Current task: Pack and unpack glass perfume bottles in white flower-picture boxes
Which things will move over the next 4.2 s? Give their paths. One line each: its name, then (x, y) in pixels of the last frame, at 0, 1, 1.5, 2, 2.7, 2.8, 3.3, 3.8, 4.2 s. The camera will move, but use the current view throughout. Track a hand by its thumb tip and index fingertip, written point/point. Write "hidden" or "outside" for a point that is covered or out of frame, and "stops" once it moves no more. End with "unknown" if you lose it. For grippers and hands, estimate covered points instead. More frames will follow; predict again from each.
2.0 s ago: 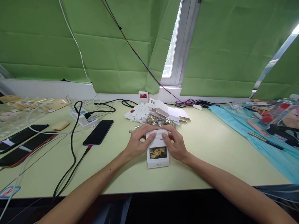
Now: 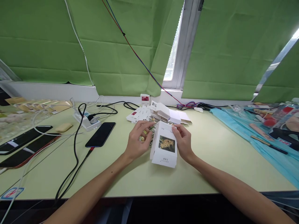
white flower-picture perfume box: (164, 145) (164, 135) (146, 117) (147, 117) (148, 118) (149, 119) (154, 124) (166, 138) (163, 140)
left hand: (151, 132)/(155, 124) (160, 141)/(159, 133) (149, 127)/(144, 122) (149, 127)/(145, 122) (150, 128)/(146, 124) (150, 129)/(146, 125) (153, 131)/(146, 125) (162, 146)/(156, 125) (159, 143)/(157, 130)
right hand: (173, 126)/(171, 130) (177, 125)/(174, 140) (163, 139)/(160, 151) (155, 146)/(156, 153) (155, 150)/(150, 148) (155, 150)/(150, 148) (169, 131)/(170, 136) (178, 127)/(174, 125) (172, 131)/(170, 127)

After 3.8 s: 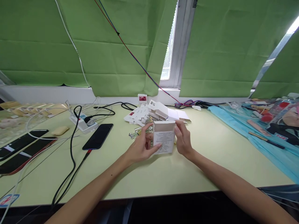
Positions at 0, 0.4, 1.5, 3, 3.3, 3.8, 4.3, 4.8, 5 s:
left hand: (160, 146)/(154, 125) (157, 143)/(154, 130) (151, 134)/(152, 134) (153, 135)/(159, 133) (153, 135)/(159, 134) (154, 136)/(161, 135) (153, 137)/(162, 131) (160, 144)/(160, 131) (160, 144)/(160, 131)
right hand: (175, 127)/(171, 125) (169, 130)/(168, 127) (175, 130)/(171, 128) (174, 132)/(168, 129) (175, 131)/(168, 128) (175, 132)/(168, 131) (174, 131)/(167, 130) (175, 126)/(169, 127) (176, 125)/(170, 127)

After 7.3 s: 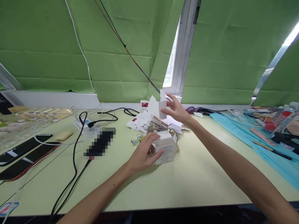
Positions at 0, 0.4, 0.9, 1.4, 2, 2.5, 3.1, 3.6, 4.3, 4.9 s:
white flower-picture perfume box: (165, 148) (165, 151) (165, 152) (165, 154) stops
white cardboard box insert: (158, 107) (167, 118) (172, 127) (170, 132) (167, 132) (162, 130) (164, 129) (163, 132) (160, 129) (165, 131)
left hand: (161, 151)/(161, 138) (160, 150)/(159, 137) (157, 149)/(160, 137) (156, 149)/(161, 135) (157, 153)/(160, 136) (159, 151)/(154, 134) (159, 151)/(159, 145) (158, 149)/(152, 153) (151, 146)/(151, 144) (155, 149)/(154, 147)
right hand: (160, 110)/(165, 94) (171, 124)/(175, 102) (175, 133)/(176, 108) (169, 150)/(178, 111) (160, 153)/(176, 117) (160, 151)/(176, 119) (159, 149)/(179, 121) (160, 147)/(172, 126) (163, 141)/(181, 122) (171, 137)/(186, 117)

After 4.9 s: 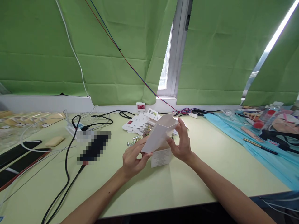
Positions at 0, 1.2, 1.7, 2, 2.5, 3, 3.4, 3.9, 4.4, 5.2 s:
left hand: (151, 151)/(150, 149) (148, 146)/(145, 135) (148, 148)/(148, 137) (148, 147)/(149, 136) (147, 145)/(147, 134) (147, 145)/(146, 134) stops
right hand: (166, 138)/(180, 118) (171, 137)/(182, 123) (172, 137)/(183, 125) (171, 137)/(181, 126) (170, 137)/(178, 124) (170, 136)/(176, 123) (170, 137)/(176, 123) (168, 139)/(175, 124) (167, 139)/(174, 125) (168, 141)/(175, 126)

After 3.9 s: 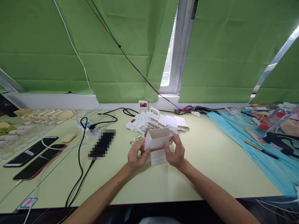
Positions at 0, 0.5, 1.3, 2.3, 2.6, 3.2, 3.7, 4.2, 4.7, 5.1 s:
white cardboard box insert: (157, 139) (157, 139) (158, 140) (158, 141) (158, 140) (157, 138) (156, 138) (154, 141) (156, 151) (157, 152)
left hand: (148, 149)/(144, 140) (148, 149)/(145, 140) (148, 149)/(145, 141) (146, 147)/(143, 140) (146, 147)/(144, 139) (145, 148)/(144, 139) (144, 148)/(144, 139) (140, 152)/(145, 145) (140, 156)/(149, 148) (140, 155)/(148, 145)
right hand: (166, 143)/(172, 132) (166, 143)/(172, 132) (166, 145)/(173, 133) (167, 145)/(173, 134) (169, 143)/(174, 132) (166, 143)/(174, 130) (164, 142)/(170, 124) (158, 156)/(161, 127) (156, 175)/(153, 128) (155, 176)/(152, 131)

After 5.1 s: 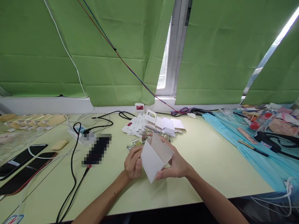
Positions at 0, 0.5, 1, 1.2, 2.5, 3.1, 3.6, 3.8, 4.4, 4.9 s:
white cardboard box insert: (156, 157) (163, 144) (164, 142) (165, 144) (162, 141) (161, 140) (162, 140) (162, 139) (161, 136) (159, 137)
left hand: (138, 160)/(147, 149) (142, 157)/(145, 150) (151, 157)/(153, 154) (151, 158)/(154, 154) (152, 158)/(156, 151) (153, 157)/(155, 151) (154, 158)/(155, 153) (155, 159)/(155, 153) (157, 161)/(154, 154) (158, 160)/(154, 156)
right hand: (155, 182)/(150, 135) (161, 158)/(162, 127) (162, 154)/(169, 121) (163, 156)/(168, 122) (158, 140)/(168, 120) (156, 138)/(167, 118) (155, 138)/(168, 119) (154, 137)/(170, 118) (152, 136)/(169, 117) (151, 137)/(168, 117)

